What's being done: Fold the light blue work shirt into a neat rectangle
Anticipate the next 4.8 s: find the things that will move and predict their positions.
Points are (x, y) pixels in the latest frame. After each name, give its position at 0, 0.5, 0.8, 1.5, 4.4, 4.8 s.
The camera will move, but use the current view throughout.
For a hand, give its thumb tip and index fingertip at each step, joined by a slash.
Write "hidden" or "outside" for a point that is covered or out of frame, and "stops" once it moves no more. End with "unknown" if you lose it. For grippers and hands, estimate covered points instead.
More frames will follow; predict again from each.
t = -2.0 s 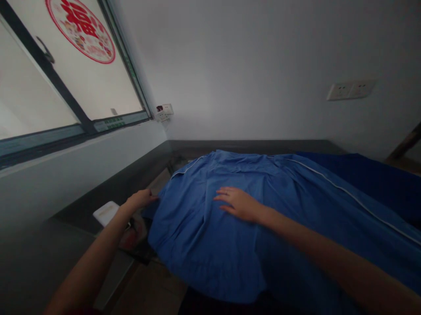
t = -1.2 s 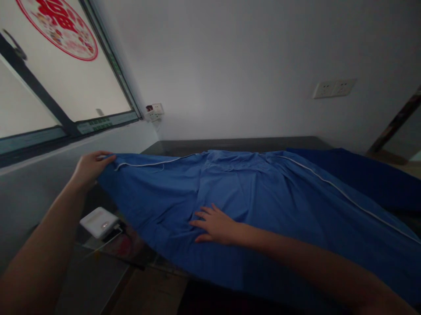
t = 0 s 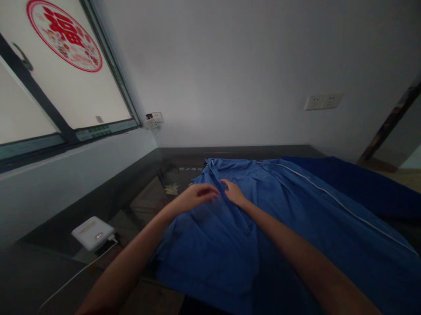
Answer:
light blue work shirt: (257, 234) (259, 233) (259, 236) (260, 236) (245, 221) (248, 219)
left hand: (213, 196)/(218, 194) (195, 183)/(196, 180) (187, 169)/(188, 166) (176, 186)/(177, 182) (178, 173)/(172, 170) (179, 168)/(176, 170)
right hand: (227, 191)/(219, 181) (236, 186)/(228, 182) (234, 190)/(229, 185) (248, 200)/(240, 191) (219, 168)/(214, 167) (236, 153)/(234, 147)

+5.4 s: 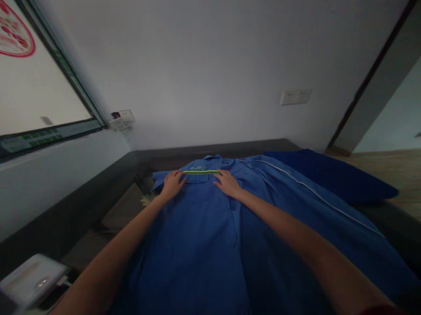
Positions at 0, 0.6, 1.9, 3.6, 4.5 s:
light blue work shirt: (237, 229) (237, 235) (237, 234) (236, 240) (229, 230)
left hand: (185, 179)/(185, 174) (194, 190)/(195, 181) (242, 201)/(244, 193) (257, 217)/(255, 215) (255, 171)/(251, 161)

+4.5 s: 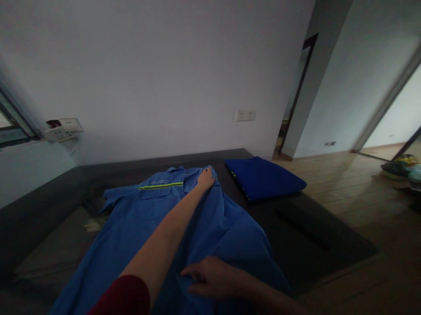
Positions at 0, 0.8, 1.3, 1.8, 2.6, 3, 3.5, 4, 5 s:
light blue work shirt: (187, 238) (175, 241) (176, 242) (176, 241) (172, 241) (175, 241) (174, 245) (181, 250) (182, 252)
left hand: (215, 178)/(212, 170) (183, 180)/(180, 171) (178, 197)/(176, 187) (174, 200)/(175, 191) (180, 197)/(182, 190) (182, 198)/(184, 188) (152, 211)/(153, 202) (151, 217)/(153, 207) (96, 250)/(99, 249)
right hand: (188, 300)/(178, 277) (224, 223)/(217, 221) (219, 192)/(216, 190) (224, 179)/(220, 177) (240, 179)/(234, 180) (224, 194)/(219, 193) (213, 219)/(211, 208) (224, 227)/(220, 214) (248, 208)/(250, 208)

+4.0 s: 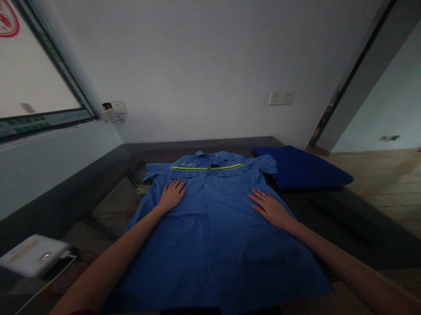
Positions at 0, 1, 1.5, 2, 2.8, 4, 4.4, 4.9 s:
left hand: (185, 189)/(186, 181) (148, 206)/(149, 206) (139, 227)/(142, 226) (151, 197)/(151, 198) (206, 177)/(208, 176) stops
right hand: (252, 207)/(247, 195) (277, 193)/(279, 194) (285, 208)/(288, 210) (268, 187)/(271, 190) (222, 170)/(218, 169) (215, 176)/(212, 174) stops

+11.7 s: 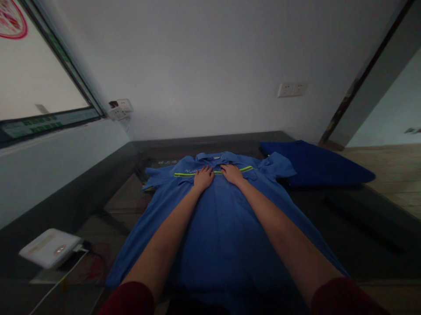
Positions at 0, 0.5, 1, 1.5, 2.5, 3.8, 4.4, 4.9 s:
light blue work shirt: (219, 219) (217, 217) (216, 209) (217, 200) (221, 214) stops
left hand: (214, 174)/(214, 169) (187, 159)/(186, 155) (186, 161)/(185, 160) (186, 154)/(184, 150) (213, 183)/(215, 174) (217, 178)/(215, 177) stops
right hand: (222, 170)/(219, 167) (245, 158)/(244, 155) (246, 156)/(247, 155) (247, 148)/(247, 146) (222, 179)/(222, 177) (220, 177)/(220, 174) stops

